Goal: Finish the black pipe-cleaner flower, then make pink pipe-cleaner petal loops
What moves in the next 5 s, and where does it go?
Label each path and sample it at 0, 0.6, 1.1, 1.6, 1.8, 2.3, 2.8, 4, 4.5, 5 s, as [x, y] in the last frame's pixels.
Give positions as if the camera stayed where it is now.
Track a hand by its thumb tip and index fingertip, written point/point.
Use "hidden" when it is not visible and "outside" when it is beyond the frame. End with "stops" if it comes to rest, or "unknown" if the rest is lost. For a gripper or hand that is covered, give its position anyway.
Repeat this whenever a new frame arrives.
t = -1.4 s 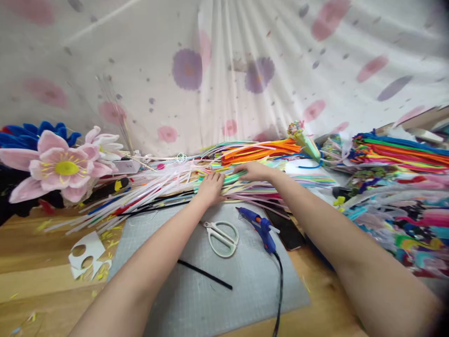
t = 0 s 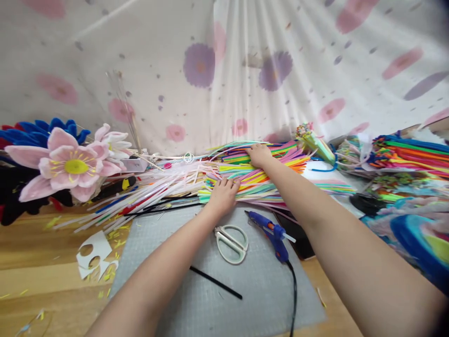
multicolored pipe-cleaner bundle: [270, 152] [270, 130] [323, 149] [329, 163] [333, 174] [273, 183] [275, 187] [151, 324] [105, 306] [89, 298]
left hand: [235, 200]/[240, 180] [235, 175]/[236, 165] [232, 188]/[237, 170] [242, 191]/[248, 177] [243, 187]/[244, 177] [222, 196]/[228, 183] [188, 218]/[190, 208] [182, 213]/[189, 228] [195, 249]/[181, 238] [178, 246]/[175, 224]
right hand: [251, 159]/[247, 152] [246, 142]/[239, 126] [264, 154]/[261, 145] [285, 156]/[285, 137] [283, 161]/[284, 144] [263, 182]/[248, 160] [264, 185]/[250, 165] [271, 175]/[263, 181] [254, 170]/[250, 175] [283, 227]/[292, 209]

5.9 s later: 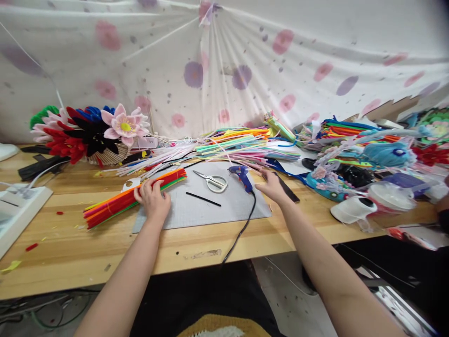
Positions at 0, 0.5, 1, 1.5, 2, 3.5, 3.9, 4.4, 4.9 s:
multicolored pipe-cleaner bundle: [135, 198] [133, 195] [133, 195] [133, 195] [134, 196] [154, 180] [157, 178] [150, 160] [158, 197]
blue hot glue gun: [242, 175] [254, 175] [257, 175] [255, 176] stops
pale pink pipe cleaner: [222, 150] [222, 150] [242, 139] hidden hidden hidden hidden hidden hidden
left hand: [164, 192]/[165, 182] [206, 169]/[208, 157] [242, 142]/[243, 144] [228, 153]/[231, 144] [162, 190]/[157, 179] [168, 183]/[169, 180] [171, 172]/[167, 176] [158, 178]/[146, 168] [160, 205]/[160, 188]
right hand: [255, 184]/[259, 172] [249, 181]/[247, 180] [252, 179]/[251, 180] [249, 181]/[251, 182] [261, 170]/[276, 156] [179, 200]/[184, 194] [184, 188]/[185, 192] [189, 184]/[190, 186] [201, 187]/[200, 178]

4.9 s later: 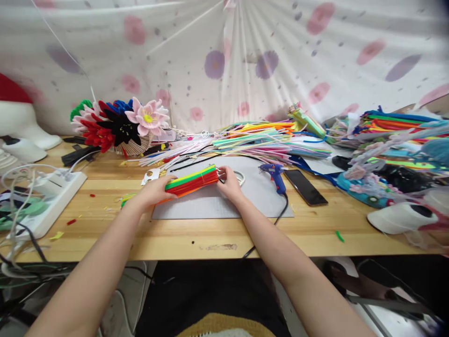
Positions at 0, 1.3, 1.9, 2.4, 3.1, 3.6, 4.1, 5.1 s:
multicolored pipe-cleaner bundle: [175, 186] [171, 184] [172, 177] [148, 175] [144, 176] [94, 200] [141, 177] [161, 181]
small bunch of pink pipe cleaners: hidden hidden hidden hidden [177, 179] [196, 175] [205, 171] [202, 171]
left hand: [177, 195]/[177, 178] [177, 188]/[185, 186] [168, 174]/[169, 173] [163, 173]/[159, 170] [159, 172]/[146, 170] [106, 183]/[110, 183] [147, 174]/[154, 174] [167, 176]/[168, 177]
right hand: [217, 180]/[216, 171] [209, 182]/[209, 175] [202, 190]/[200, 184] [207, 188]/[205, 184] [203, 186]/[207, 189] [230, 173]/[234, 177] [239, 173]/[241, 176] [188, 199]/[190, 195]

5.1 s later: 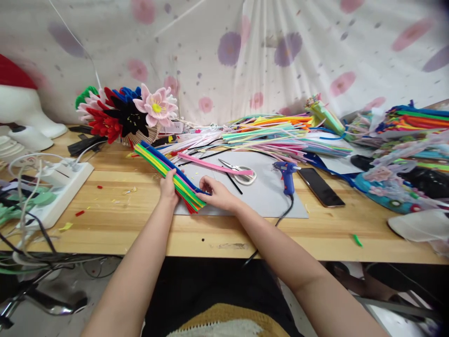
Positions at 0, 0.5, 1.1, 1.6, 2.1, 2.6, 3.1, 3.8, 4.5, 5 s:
multicolored pipe-cleaner bundle: [170, 175] [160, 173] [162, 172] [149, 171] [133, 181] [154, 177] [154, 174] [167, 171] [178, 179] [173, 183]
single pink pipe cleaner: hidden [185, 180] [189, 180] [194, 175] [246, 152] [231, 156] [235, 160] stops
left hand: [176, 170]/[177, 171] [169, 169]/[170, 168] [173, 169]/[164, 167] [164, 168]/[153, 167] [138, 170]/[138, 171] [149, 170]/[155, 166] [157, 166]/[161, 167] [176, 168]/[176, 167] [205, 184]/[204, 182] [199, 182]/[205, 180]
right hand: [198, 195]/[200, 191] [203, 188]/[204, 190] [209, 180]/[211, 184] [219, 172]/[224, 175] [276, 159]/[280, 163] [245, 166]/[249, 161] [202, 186]/[201, 188] [205, 186]/[208, 171] [218, 183]/[214, 185] [216, 185]/[214, 183]

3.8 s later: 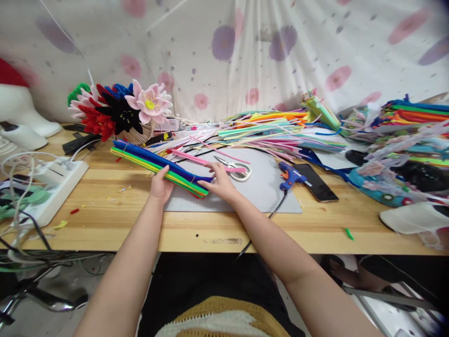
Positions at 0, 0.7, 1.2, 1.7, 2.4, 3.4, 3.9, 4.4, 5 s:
multicolored pipe-cleaner bundle: [161, 168] [173, 176] [167, 180] [163, 181] stops
left hand: [171, 165]/[170, 164] [200, 181]/[199, 179] [194, 179]/[199, 177] [202, 187]/[199, 176] [202, 190]/[199, 175] [199, 184]/[198, 178] [197, 187]/[199, 175] [197, 188]/[199, 179] [197, 187]/[199, 180]
right hand: [200, 182]/[202, 168] [212, 179]/[208, 181] [211, 182]/[209, 180] [206, 187]/[206, 186] [203, 188]/[207, 188] [200, 177]/[204, 181] [204, 186]/[205, 184] [203, 178]/[203, 181] [205, 181]/[203, 181]

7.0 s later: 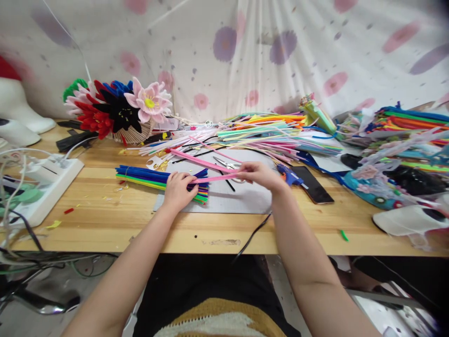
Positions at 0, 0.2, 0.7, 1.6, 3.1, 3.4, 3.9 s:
small bunch of pink pipe cleaners: [214, 179] [236, 174] [255, 133] [214, 160] stops
single pink pipe cleaner: hidden hidden hidden hidden hidden [198, 186] [269, 161]
left hand: [197, 185]/[197, 181] [197, 185]/[197, 180] [196, 185]/[197, 179] [192, 181]/[194, 176] [191, 189]/[194, 172] stops
right hand: [234, 175]/[238, 178] [272, 168]/[275, 169] [295, 142]/[300, 142] [233, 166]/[235, 161] [200, 189]/[199, 184] [204, 186]/[205, 185] [298, 163]/[304, 164]

